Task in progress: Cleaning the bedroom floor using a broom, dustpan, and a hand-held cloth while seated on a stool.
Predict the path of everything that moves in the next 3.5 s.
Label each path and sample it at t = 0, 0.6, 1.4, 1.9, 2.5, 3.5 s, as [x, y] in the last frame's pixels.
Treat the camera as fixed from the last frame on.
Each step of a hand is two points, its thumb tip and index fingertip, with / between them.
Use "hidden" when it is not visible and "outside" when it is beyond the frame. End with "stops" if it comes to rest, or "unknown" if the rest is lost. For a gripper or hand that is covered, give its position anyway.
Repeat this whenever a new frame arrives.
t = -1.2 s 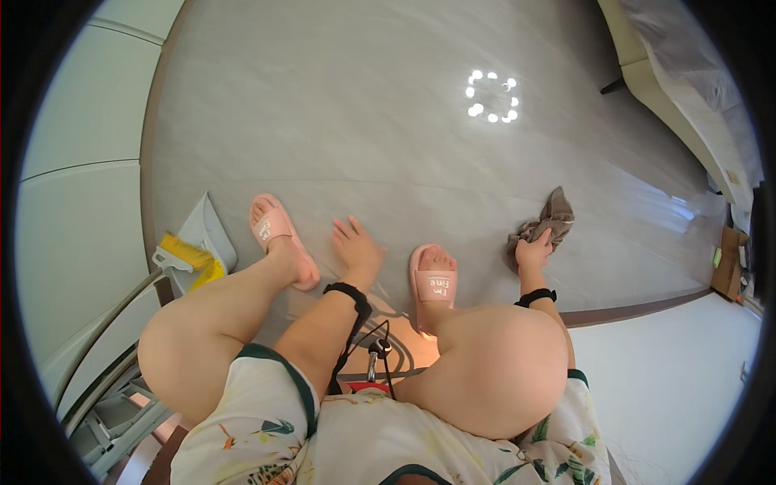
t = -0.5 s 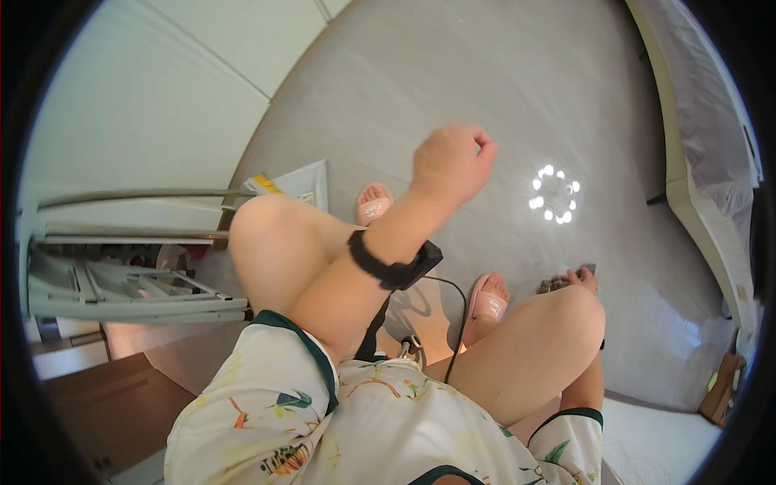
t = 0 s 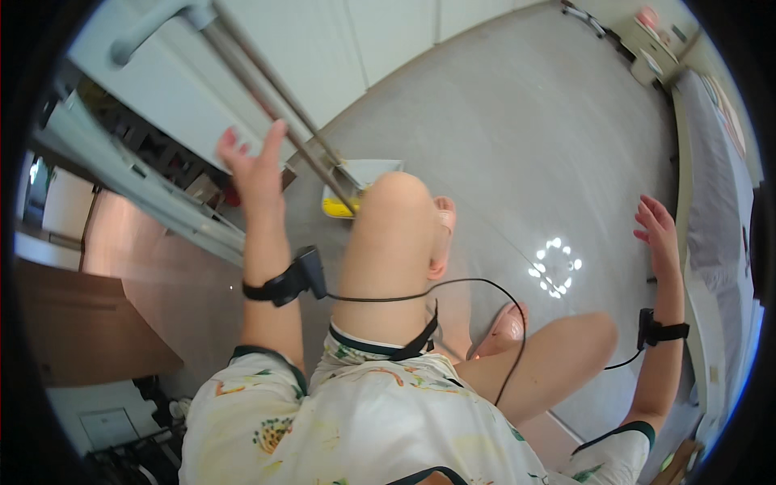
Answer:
grey and yellow long-handled dustpan: [360, 184] [381, 193] [380, 164] [438, 199] [450, 190] [449, 192]
yellow broom with metal handle: [279, 87] [307, 74] [688, 170] [649, 223] [603, 183] [623, 200]
left hand: [276, 123]/[236, 125] [314, 105]/[317, 135] [275, 94]/[271, 134] [412, 44]/[397, 67] [442, 45]/[433, 62] [444, 50]/[435, 68]
right hand: [640, 205]/[638, 197] [298, 95]/[309, 91] [686, 146]/[685, 152] [642, 209]/[641, 220] [591, 176]/[587, 184] [615, 198]/[614, 193]

